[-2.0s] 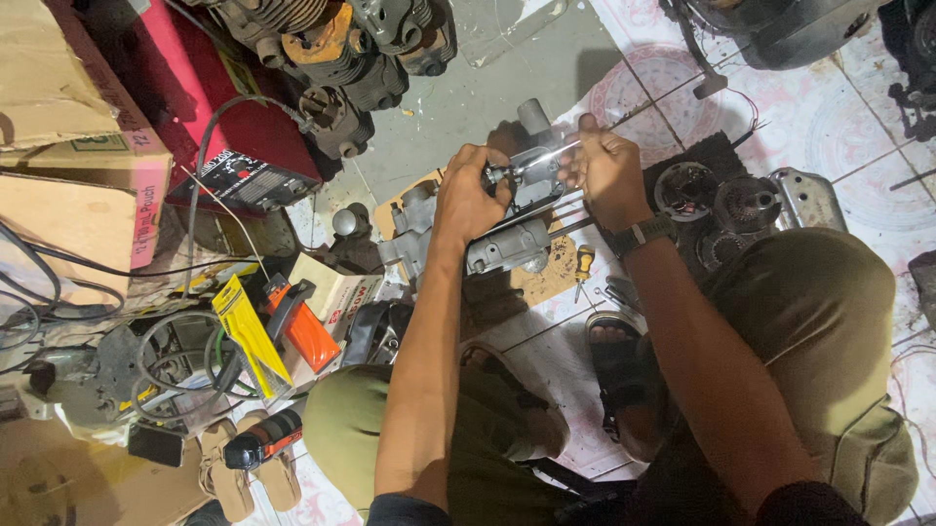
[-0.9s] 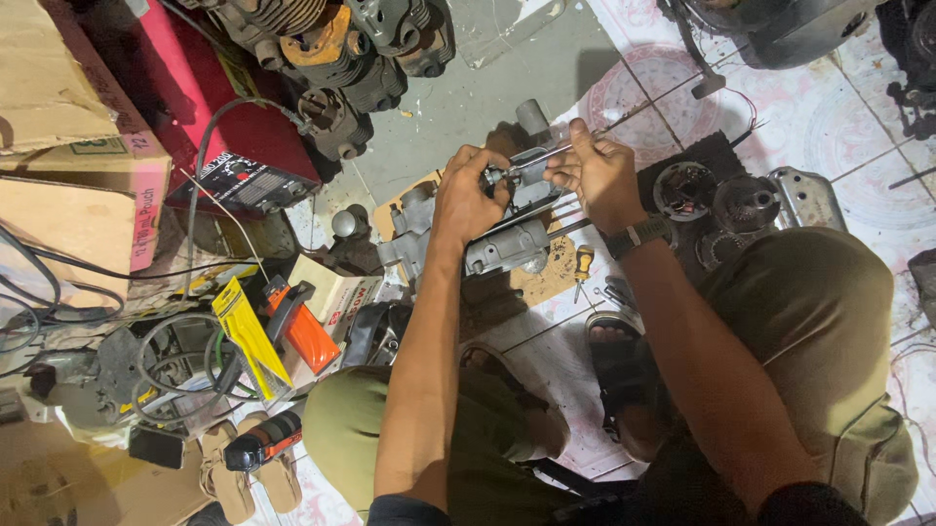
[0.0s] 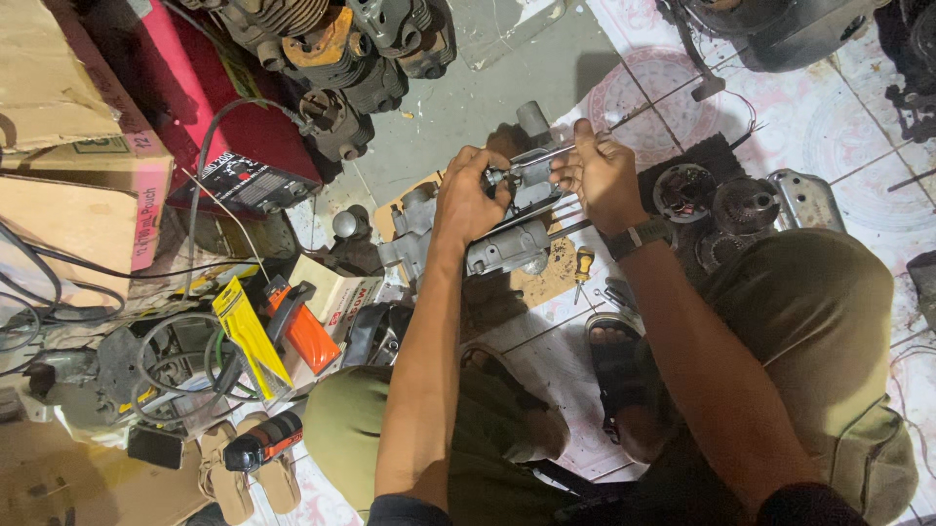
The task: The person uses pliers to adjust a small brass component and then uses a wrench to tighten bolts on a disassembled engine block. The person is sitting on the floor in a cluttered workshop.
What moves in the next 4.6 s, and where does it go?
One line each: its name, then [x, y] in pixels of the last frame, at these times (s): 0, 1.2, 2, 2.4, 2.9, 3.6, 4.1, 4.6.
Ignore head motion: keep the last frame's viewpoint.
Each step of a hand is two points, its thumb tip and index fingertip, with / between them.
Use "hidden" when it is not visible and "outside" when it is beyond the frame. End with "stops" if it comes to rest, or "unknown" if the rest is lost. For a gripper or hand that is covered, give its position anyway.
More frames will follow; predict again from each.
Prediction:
silver wrench: [543, 156] [544, 157] [542, 161] [549, 156] [547, 158] [542, 160] [549, 150] [564, 133]
right hand: [581, 121]/[567, 148] [583, 120]/[567, 146] [576, 130]/[560, 152] [594, 123]/[570, 141] [583, 122]/[564, 149] [577, 128]/[559, 150] [596, 113]/[570, 137] [586, 118]/[577, 123]

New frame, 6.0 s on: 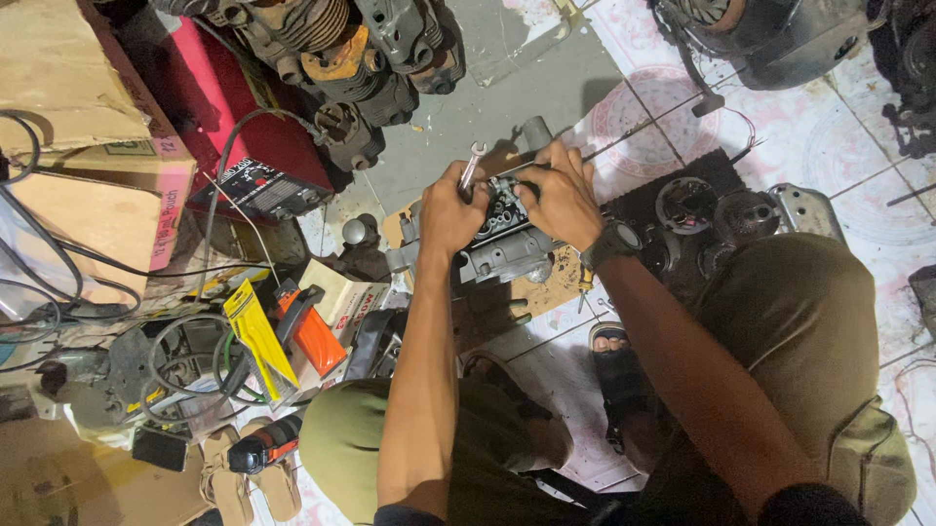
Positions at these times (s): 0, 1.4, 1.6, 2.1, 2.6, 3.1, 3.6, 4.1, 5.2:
silver wrench: [469, 169] [493, 173] [500, 171] [533, 170] [639, 190] [626, 169] [625, 172] [645, 162] [588, 290]
small metal bolt: hidden [510, 185] [516, 184] [558, 179] [678, 203] hidden hidden hidden hidden
left hand: [481, 188]/[481, 178] [500, 193]/[494, 184] [505, 197]/[502, 182] [548, 196]/[547, 172] [669, 204]/[666, 187] [622, 177]/[631, 170] [615, 186]/[622, 178] [636, 181]/[644, 169] [565, 307]/[564, 295]
right hand: [521, 191]/[520, 181] [521, 192]/[518, 182] [524, 189]/[517, 178] [575, 184]/[568, 163] [685, 201]/[686, 185] [652, 209]/[652, 199] [628, 214]/[629, 206] [675, 126]/[659, 118] [626, 278]/[619, 269]

